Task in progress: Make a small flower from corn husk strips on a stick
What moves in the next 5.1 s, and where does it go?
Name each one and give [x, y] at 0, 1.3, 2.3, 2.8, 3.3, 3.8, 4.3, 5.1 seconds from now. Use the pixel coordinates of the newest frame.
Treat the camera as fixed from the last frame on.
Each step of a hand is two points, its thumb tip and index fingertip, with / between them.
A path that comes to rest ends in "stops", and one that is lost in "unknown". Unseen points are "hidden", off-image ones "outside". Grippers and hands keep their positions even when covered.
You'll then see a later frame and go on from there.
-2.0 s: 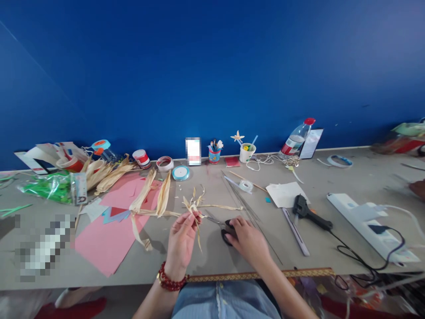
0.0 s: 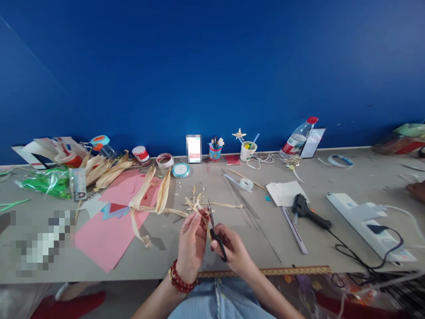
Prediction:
corn husk flower: [196, 206] [208, 215] [217, 218] [211, 218] [212, 218] [207, 216] [215, 217] [217, 218]
black-handled scissors: [214, 232] [223, 237] stops
left hand: [199, 215]/[199, 213] [206, 221]/[205, 218] [212, 226]/[212, 224] [211, 225]/[210, 229] [213, 230]/[211, 231] [208, 220]/[209, 221] [212, 224]/[214, 221] [213, 228]/[218, 225]
right hand: [212, 240]/[218, 243] [225, 218]/[225, 225] [225, 214]/[229, 220] [222, 229]/[222, 225] [222, 226]/[219, 228] [224, 223]/[225, 226] [221, 223]/[217, 225] [222, 224]/[218, 226]

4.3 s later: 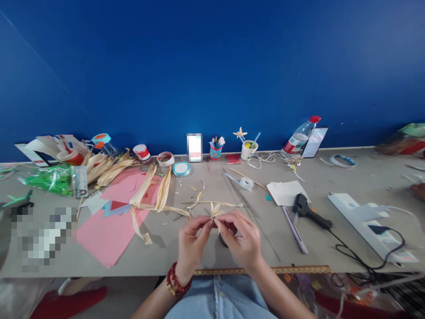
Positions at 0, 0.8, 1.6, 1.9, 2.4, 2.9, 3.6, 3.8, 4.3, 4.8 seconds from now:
corn husk flower: [214, 215] [216, 216] [212, 217] [213, 221] [213, 223] [213, 226] [211, 225] [213, 223] [208, 223] [207, 222]
left hand: [212, 222]/[213, 220] [213, 226]/[218, 223] [208, 223]/[210, 222] [209, 227]/[210, 225] [210, 230]/[212, 230] [210, 231]/[211, 231] [208, 229]/[210, 230] [209, 228]/[211, 230] [204, 227]/[205, 225] [202, 226]/[203, 225]
right hand: [220, 222]/[216, 223] [221, 222]/[217, 224] [219, 225]/[219, 226] [215, 226]/[216, 228] [214, 225]/[216, 233] [215, 228]/[217, 235] [217, 233]/[217, 231] [220, 238]/[214, 236] [256, 225]/[250, 218] [311, 218]/[308, 206]

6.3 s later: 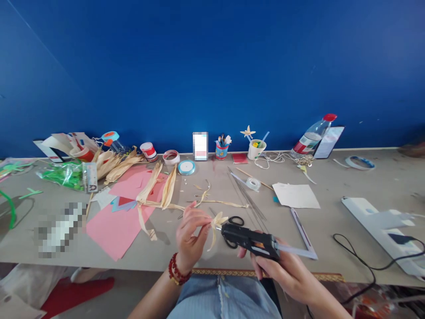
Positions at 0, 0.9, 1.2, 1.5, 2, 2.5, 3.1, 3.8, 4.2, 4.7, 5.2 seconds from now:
corn husk flower: [217, 222] [217, 222] [217, 222] [216, 222] [214, 219] [210, 217] [220, 219] [225, 225] [225, 229] [223, 229] [219, 228]
black hot glue gun: [251, 239] [248, 241] [249, 242] [248, 243] [246, 250] [304, 207] [320, 213] stops
left hand: [207, 222]/[211, 225] [207, 223]/[211, 226] [207, 224]/[211, 225] [207, 223]/[210, 226] [205, 221]/[209, 223] [204, 221]/[207, 223] [214, 223]/[218, 226] [219, 230]/[222, 231] [219, 232]/[223, 233] [217, 233]/[221, 235] [217, 232]/[218, 235]
right hand: [255, 253]/[248, 264] [251, 253]/[248, 266] [251, 252]/[248, 266] [251, 254]/[251, 270] [252, 261]/[248, 271] [298, 215]/[302, 208] [248, 227]/[247, 220] [224, 229]/[225, 227] [226, 234]/[228, 230] [224, 236]/[226, 232] [221, 233]/[223, 233]

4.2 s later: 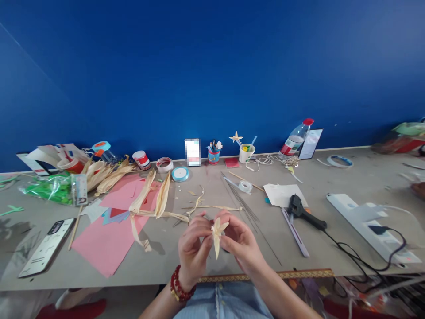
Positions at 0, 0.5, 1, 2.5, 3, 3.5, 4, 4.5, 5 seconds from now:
right hand: [218, 237]/[219, 233] [216, 240]/[218, 235] [213, 237]/[215, 237] [215, 237]/[216, 233] [214, 236]/[214, 237] stops

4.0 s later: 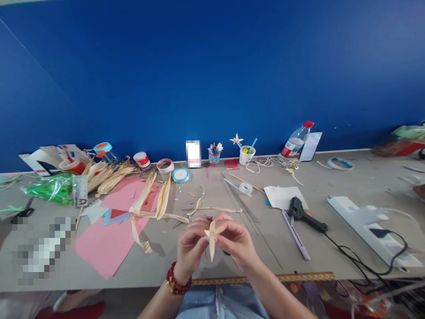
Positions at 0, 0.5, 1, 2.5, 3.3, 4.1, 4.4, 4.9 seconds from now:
corn husk flower: [212, 234] [212, 234] [213, 234] [210, 230] [212, 222] [209, 215] [209, 216] [214, 225]
left hand: [211, 238]/[214, 240] [210, 239]/[213, 240] [210, 239]/[213, 240] [209, 235]/[209, 237] [209, 227]/[208, 225] [206, 222]/[206, 222] [207, 223]/[208, 224] [211, 230]/[213, 234]
right hand: [213, 238]/[214, 240] [213, 238]/[214, 241] [213, 237]/[215, 240] [211, 236]/[213, 235] [214, 225]/[214, 224] [213, 220]/[214, 222] [213, 223]/[216, 224] [218, 230]/[221, 229]

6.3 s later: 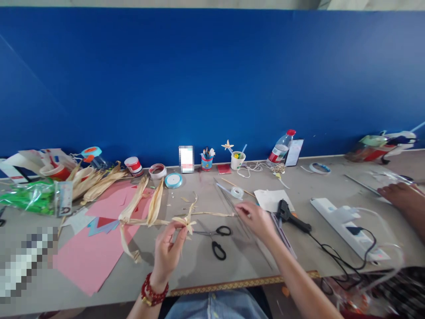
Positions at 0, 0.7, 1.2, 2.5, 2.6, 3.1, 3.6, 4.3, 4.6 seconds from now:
corn husk flower: [187, 224] [195, 226] [198, 227] [204, 241] [204, 241] [203, 239] [203, 239] [198, 239] [198, 240]
thin wooden stick: [239, 188] [237, 175] [203, 209] [203, 231] [205, 230] [215, 219] [213, 218] [203, 231] [200, 233]
left hand: [185, 230]/[187, 228] [190, 229]/[193, 231] [192, 229]/[197, 232] [195, 236]/[203, 238] [195, 237]/[202, 239] [195, 237]/[201, 241] [196, 237]/[202, 241] [192, 237]/[196, 238] [192, 238]/[196, 239]
right hand: [237, 208]/[233, 209] [243, 182]/[241, 183] [216, 214]/[211, 217] [206, 230]/[222, 249] [206, 229]/[223, 249] [212, 215]/[223, 238] [205, 223]/[209, 230] [205, 233]/[210, 251] [203, 232]/[212, 256]

